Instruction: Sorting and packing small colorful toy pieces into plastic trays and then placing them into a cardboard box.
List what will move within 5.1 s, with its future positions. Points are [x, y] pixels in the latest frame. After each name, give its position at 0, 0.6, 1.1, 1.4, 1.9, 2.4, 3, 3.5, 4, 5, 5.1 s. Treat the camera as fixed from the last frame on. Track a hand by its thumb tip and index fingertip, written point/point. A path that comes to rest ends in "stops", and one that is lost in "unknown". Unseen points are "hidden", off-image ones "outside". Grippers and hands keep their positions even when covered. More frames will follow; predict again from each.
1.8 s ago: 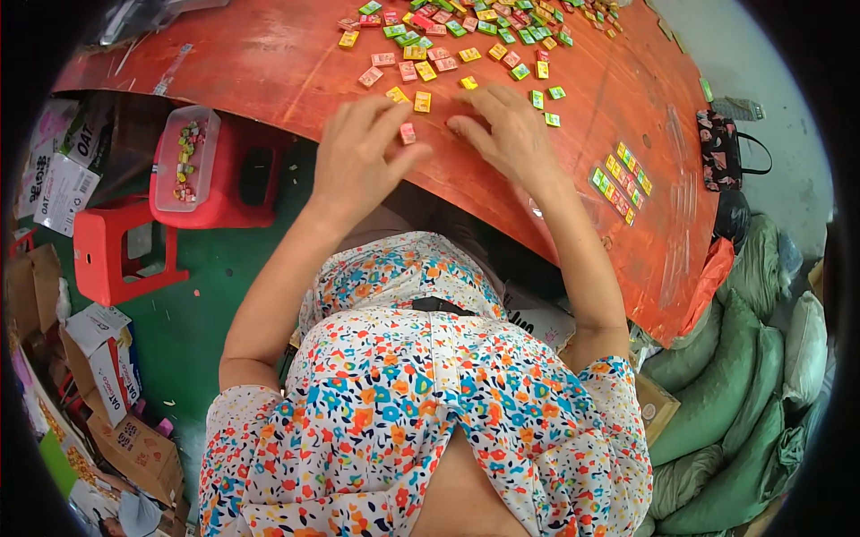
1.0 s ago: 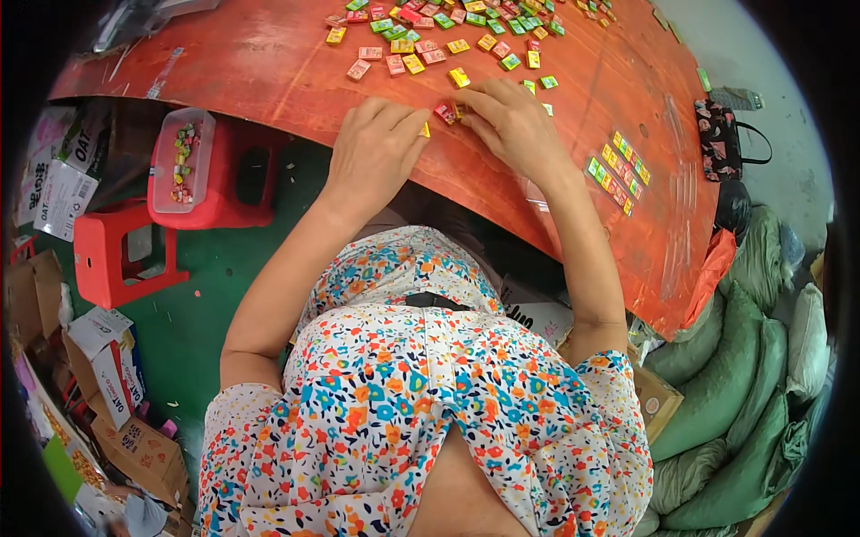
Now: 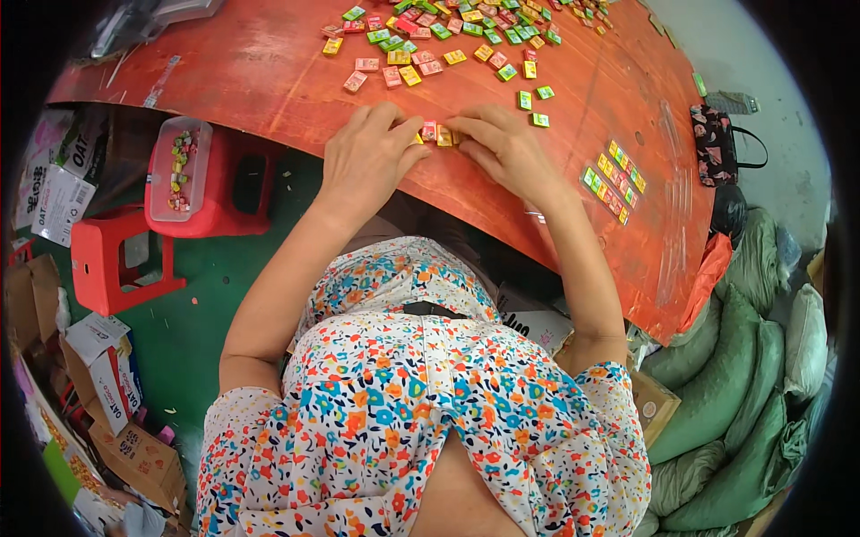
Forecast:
clear plastic tray: [537, 215] [537, 215] [537, 215] [537, 215] [537, 215] [537, 215] [537, 215] [537, 215] [537, 215] [591, 216] [591, 216]
pink toy piece: [393, 138] [395, 135] [394, 136] [394, 136] hidden hidden hidden [439, 143] hidden hidden hidden
yellow toy piece: [415, 137] [412, 133] [416, 138] [411, 135] [421, 137] [542, 198] [483, 157] [453, 141] [447, 141] [526, 198] [527, 198]
red toy piece: [429, 132] [429, 133] [429, 133] [429, 133] [433, 137] [554, 197] [496, 156] [467, 142] [467, 142] [546, 201] [546, 202]
yellow toy piece: [443, 136] [444, 134] [444, 134] [444, 134] [442, 137] [561, 200] [505, 157] [481, 141] [481, 141] [557, 202] [556, 202]
yellow toy piece: [457, 136] [458, 132] [458, 132] [458, 132] [451, 138] [567, 201] [512, 158] [494, 142] [494, 142] [566, 203] [565, 203]
pink toy piece: [430, 67] [439, 65] [475, 132] [473, 133] hidden hidden hidden [506, 144] [506, 144] [572, 204] [572, 204]
green toy piece: [540, 119] [540, 119] [540, 119] [540, 119] [540, 119] [540, 119] [540, 119] [541, 126] [521, 146] [591, 209] [590, 209]
left hand: [424, 153]/[414, 124] [382, 104]/[367, 75] [427, 153]/[420, 124] [408, 152]/[395, 114] [426, 152]/[418, 126] [543, 209]/[537, 189] [488, 172]/[482, 151] [449, 164]/[446, 123] [453, 159]/[451, 126] [519, 223]/[533, 185] [517, 230]/[535, 187]
right hand: [468, 140]/[454, 117] [435, 71]/[438, 56] [489, 141]/[471, 112] [479, 146]/[471, 108] [455, 144]/[452, 118] [565, 210]/[566, 187] [513, 166]/[512, 140] [540, 132]/[537, 111] [520, 156]/[521, 121] [576, 217]/[582, 190] [574, 219]/[581, 191]

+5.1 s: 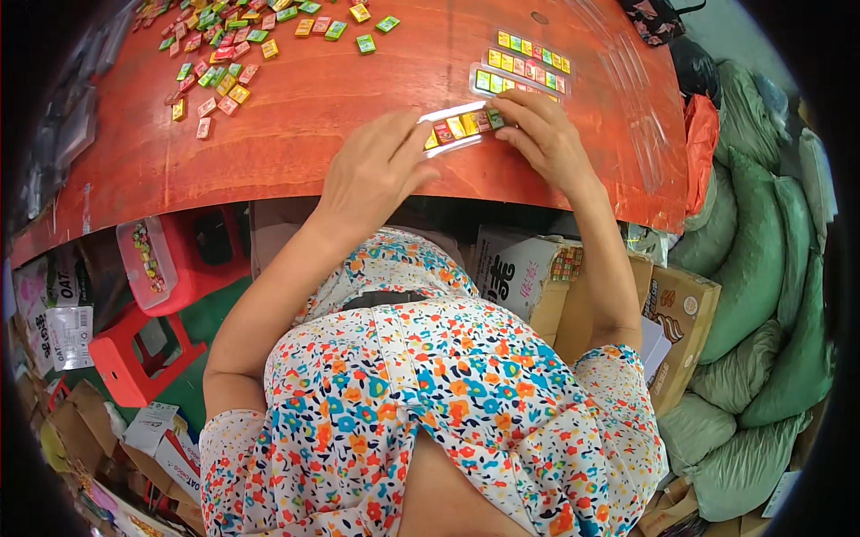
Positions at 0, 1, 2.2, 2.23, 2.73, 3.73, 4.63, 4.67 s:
clear plastic tray: [457, 128] [463, 125] [522, 100] [523, 100] [532, 71] [612, 194] [484, 296] [482, 294]
clear tray of colorful pieces: [508, 85] [508, 85] [520, 104] [521, 104] [529, 75] [609, 197] [488, 299] [487, 297]
clear tray of colorful pieces: [527, 71] [527, 71] [527, 71] [527, 71] [524, 78] [602, 196] [480, 296] [478, 295]
clear tray of colorful pieces: [533, 52] [533, 52] [533, 52] [533, 52] [533, 52] [600, 198] [478, 296] [476, 295]
yellow toy piece: [430, 138] hidden [485, 92] [486, 93] [498, 64] hidden hidden hidden
red toy piece: [443, 133] hidden [503, 96] [504, 96] [516, 68] hidden hidden hidden
yellow toy piece: [456, 128] hidden [515, 101] [516, 101] [528, 73] hidden hidden hidden
yellow toy piece: [469, 124] hidden [526, 106] [528, 107] [539, 78] hidden hidden hidden
pink toy piece: [482, 121] hidden [536, 112] [537, 113] [547, 83] hidden hidden hidden
left hand: [432, 176]/[426, 124] [449, 200]/[445, 123] [475, 83]/[457, 63] [478, 85]/[458, 66] [494, 59]/[466, 39] [591, 171]/[573, 151] [522, 198]/[559, 171] [521, 197]/[559, 171]
right hand: [499, 135]/[492, 101] [453, 180]/[457, 116] [546, 110]/[561, 102] [547, 110]/[562, 102] [553, 79]/[567, 81] [622, 205]/[617, 187] [488, 309]/[486, 306] [486, 307]/[485, 305]

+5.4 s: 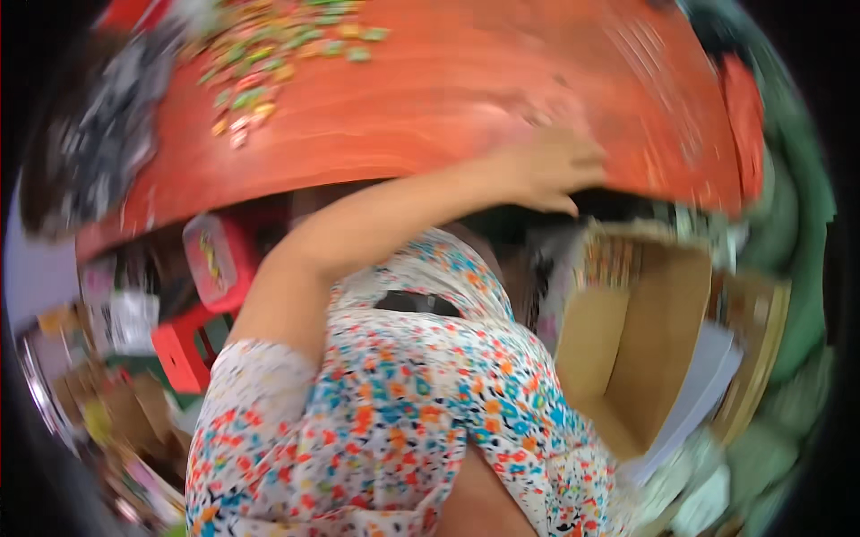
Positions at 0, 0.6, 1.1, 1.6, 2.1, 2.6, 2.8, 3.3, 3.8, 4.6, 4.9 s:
clear plastic tray: hidden hidden outside outside [499, 21] [513, 18] [508, 71] stops
clear plastic tray: hidden hidden outside outside [506, 49] [539, 39] [535, 91] [457, 134] stops
clear plastic tray: hidden hidden [675, 44] [675, 44] [675, 44] [616, 13] outside [518, 4] [475, 20] stops
pink toy piece: hidden hidden hidden hidden hidden hidden hidden hidden hidden [327, 126] [339, 138]
red toy piece: hidden hidden hidden hidden hidden hidden hidden hidden hidden [375, 5] [400, 6]
left hand: [585, 216]/[614, 184] [313, 75]/[281, 49] [308, 104]/[281, 65] unknown
right hand: [546, 319]/[560, 303] [678, 157]/[680, 138] [413, 59]/[403, 17] outside [538, 27]/[545, 5] [609, 40]/[607, 25] [545, 24]/[539, 8] [417, 9]/outside [325, 106]/[308, 72] [392, 95]/[390, 82] [405, 9]/outside

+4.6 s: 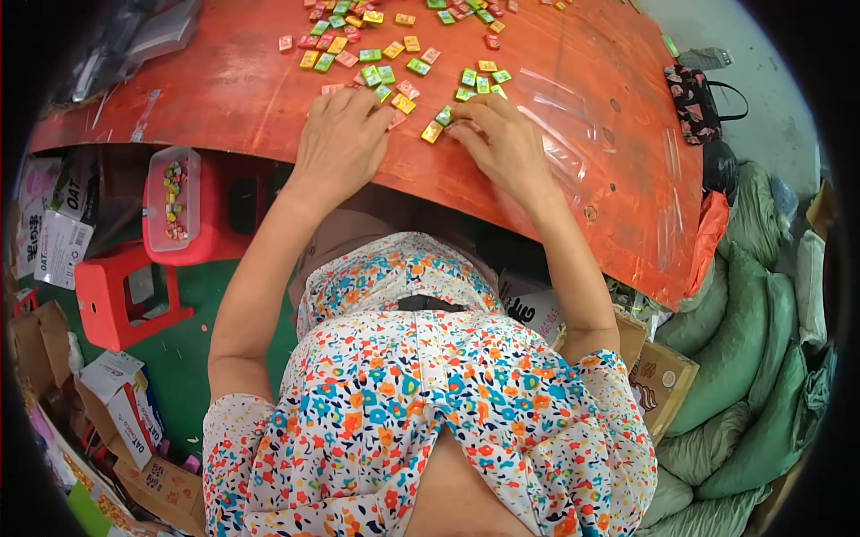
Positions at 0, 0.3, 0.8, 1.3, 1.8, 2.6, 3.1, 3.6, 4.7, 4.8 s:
pink toy piece: [395, 119] [402, 135] [397, 136] [404, 140] [402, 143] [398, 146] [399, 147] [399, 147] [409, 145] [407, 144]
red toy piece: [492, 42] [491, 44] [458, 85] [418, 141] [417, 140] [413, 145] [413, 144] [413, 144] [424, 143] [422, 144]
green toy piece: [445, 117] [441, 114] [441, 114] [441, 114] [441, 114] [441, 114] [464, 130] [460, 147] stops
yellow toy piece: [403, 103] [403, 103] [403, 103] [403, 103] [403, 103] [403, 103] [396, 125] [390, 146] stops
green toy piece: hidden hidden hidden hidden hidden [464, 96] [464, 96] [464, 109] [377, 148] [376, 150]
left hand: [381, 132]/[383, 118] [397, 147]/[386, 135] [393, 140]/[386, 129] [399, 145]/[402, 120] [407, 154]/[404, 133] [400, 154]/[397, 130] [402, 104]/[401, 94] [382, 151]/[384, 139] [383, 168]/[378, 131] [388, 165]/[384, 129]
right hand: [462, 121]/[462, 109] [489, 46]/[496, 37] [421, 127]/[433, 99] [447, 145]/[458, 120] [445, 151]/[446, 123] [448, 144]/[442, 116] [466, 142]/[461, 117] [474, 117]/[470, 98] [450, 151]/[452, 117] [464, 157]/[462, 122]

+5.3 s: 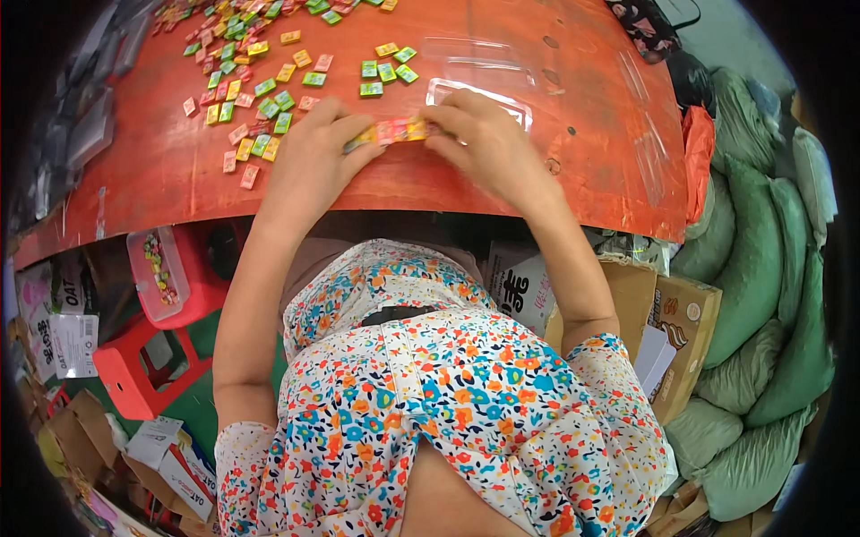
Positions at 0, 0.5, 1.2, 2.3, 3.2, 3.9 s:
clear plastic tray: [480, 103] [480, 103] [473, 106] [425, 119] stops
yellow toy piece: [414, 130] [486, 109] hidden hidden hidden hidden
pink toy piece: [386, 132] [461, 104] hidden hidden hidden hidden
red toy piece: [399, 130] [473, 106] hidden hidden hidden hidden
pink toy piece: [441, 124] [497, 113] hidden hidden hidden hidden
green toy piece: [456, 124] [507, 117] hidden hidden hidden hidden
yellow toy piece: [370, 136] [447, 101] hidden hidden hidden hidden
left hand: [379, 146]/[369, 124] [445, 113]/[446, 91] [459, 155]/[438, 85] [287, 173]/[257, 140] [320, 152]/[290, 103] [236, 173]/[232, 142]
right hand: [433, 138]/[429, 111] [503, 121]/[502, 95] [491, 123]/[495, 84] [393, 82]/[375, 53] [391, 94]/[371, 59] [289, 118]/[273, 109]

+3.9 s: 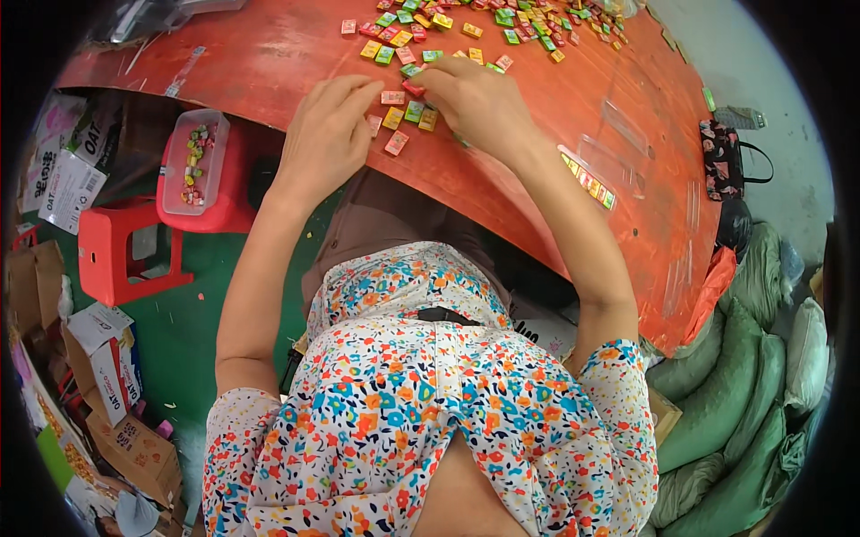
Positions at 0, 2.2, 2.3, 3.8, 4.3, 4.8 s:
row of colorful toy pieces: hidden [427, 141] [427, 140] [447, 140] [424, 142] [425, 140]
left hand: [360, 115]/[374, 85] [418, 154]/[407, 133] [416, 157]/[408, 129] [458, 157]/[450, 132] [399, 166]/[394, 125] [403, 159]/[404, 125]
right hand: [432, 97]/[421, 79] [459, 150]/[449, 129] [467, 145]/[457, 122] [503, 100]/[513, 84] [475, 145]/[470, 122] [458, 149]/[456, 122]

